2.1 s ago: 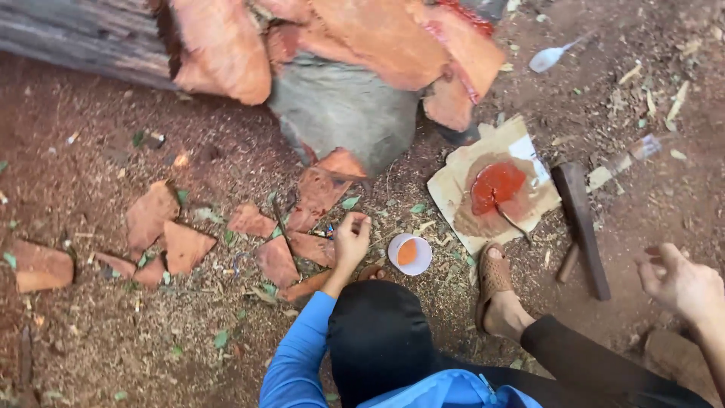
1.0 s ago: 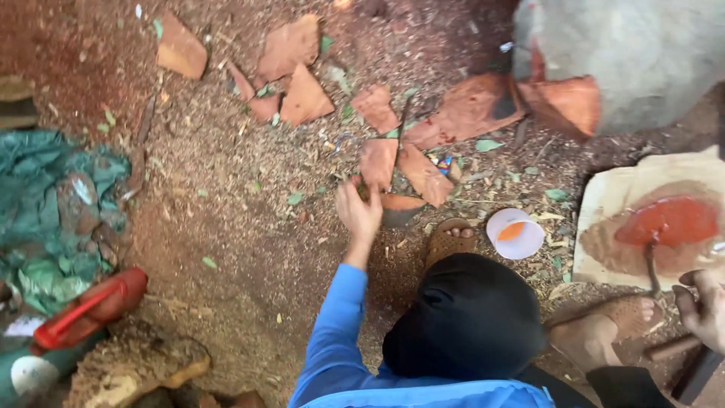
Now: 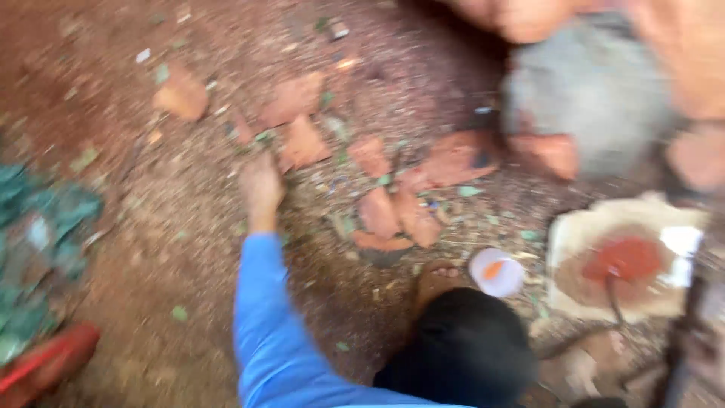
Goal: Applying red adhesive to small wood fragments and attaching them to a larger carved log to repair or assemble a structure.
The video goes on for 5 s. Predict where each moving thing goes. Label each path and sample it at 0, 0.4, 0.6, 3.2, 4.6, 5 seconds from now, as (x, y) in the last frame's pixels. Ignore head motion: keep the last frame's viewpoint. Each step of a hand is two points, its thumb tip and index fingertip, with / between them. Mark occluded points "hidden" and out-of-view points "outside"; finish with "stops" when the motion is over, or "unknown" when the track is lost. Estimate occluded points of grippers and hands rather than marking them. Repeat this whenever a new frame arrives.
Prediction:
small dark reddish wood chunk: (373, 210) (562, 272) (628, 255) (328, 248) stops
flat squarish reddish wood fragment: (378, 212) (378, 212) (378, 212) (383, 220) (438, 232) (394, 234)
left hand: (276, 179)/(268, 163) (583, 287)/(577, 267) (652, 295)/(646, 285) (368, 218)/(371, 226) (426, 250)/(420, 243) (312, 197)/(312, 188)
right hand: (663, 361)/(669, 329) (576, 264)/(540, 250) (600, 264)/(586, 243) (698, 317)/(697, 301) (590, 283)/(584, 259) unknown

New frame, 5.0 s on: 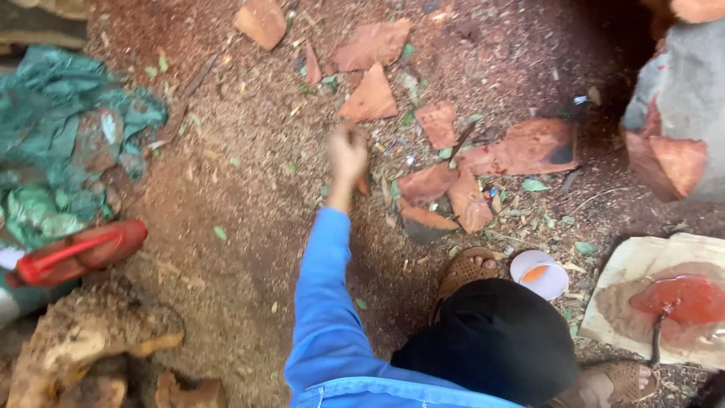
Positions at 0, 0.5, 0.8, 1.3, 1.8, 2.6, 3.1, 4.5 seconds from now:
thin pointed wood sliver: (312, 65) (318, 82) (437, 95) outside outside outside (724, 268) (463, 194)
left hand: (357, 138)/(360, 129) (316, 65)/(314, 94) (458, 133)/(463, 48) outside outside outside/(715, 238) outside/(724, 265) (398, 242)/(392, 230)

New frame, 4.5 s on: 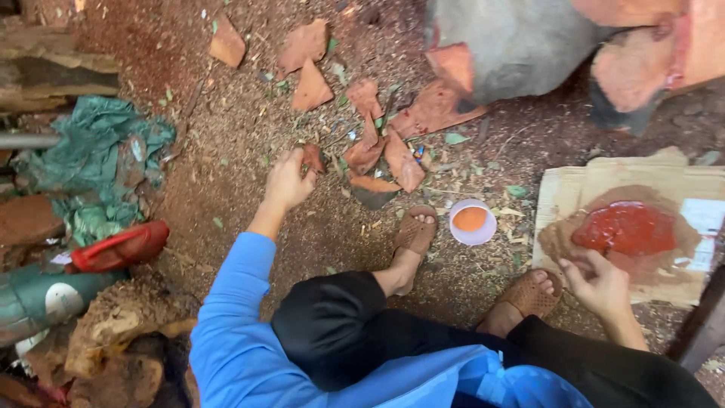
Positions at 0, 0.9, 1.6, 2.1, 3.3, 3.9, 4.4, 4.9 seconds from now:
triangular wood wedge with gray bark: (373, 190) (370, 192) (562, 95) (568, 87) (548, 96) (568, 115) (471, 165) (471, 160)
left hand: (310, 173)/(304, 163) (362, 194)/(356, 187) (537, 106)/(533, 111) (555, 114)/(543, 116) (534, 121)/(532, 117) (528, 135)/(526, 131) (455, 155)/(445, 145) (303, 117)/(295, 110)
right hand: (567, 266)/(574, 257) (598, 281)/(602, 276) (566, 257)/(568, 242) (564, 262)/(561, 247) (629, 75)/(652, 25) (707, 176)/(722, 152) (603, 241)/(603, 230) unknown

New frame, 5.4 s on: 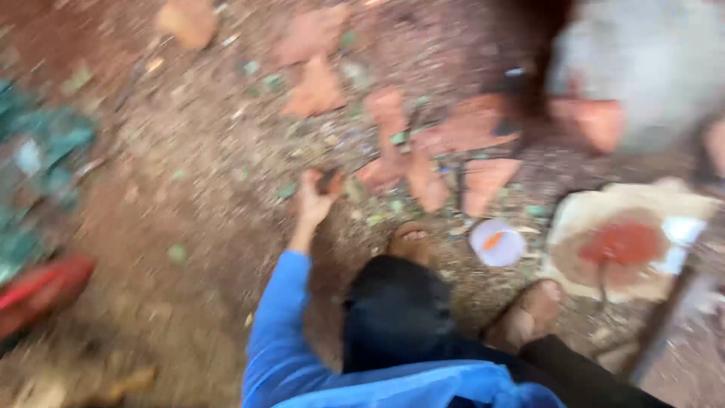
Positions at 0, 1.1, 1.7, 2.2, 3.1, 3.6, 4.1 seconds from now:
small dark reddish wood chunk: (330, 182) outside outside outside outside (684, 278) (310, 179)
left hand: (340, 188)/(323, 177) outside outside outside/(707, 192) (721, 178)/(673, 184) (577, 226)/(569, 227) (306, 180)/(285, 159)
right hand: (706, 308)/(708, 288) (710, 218)/(680, 209) outside/(709, 215) outside (646, 303)/(640, 289) (611, 294)/(602, 283) outside

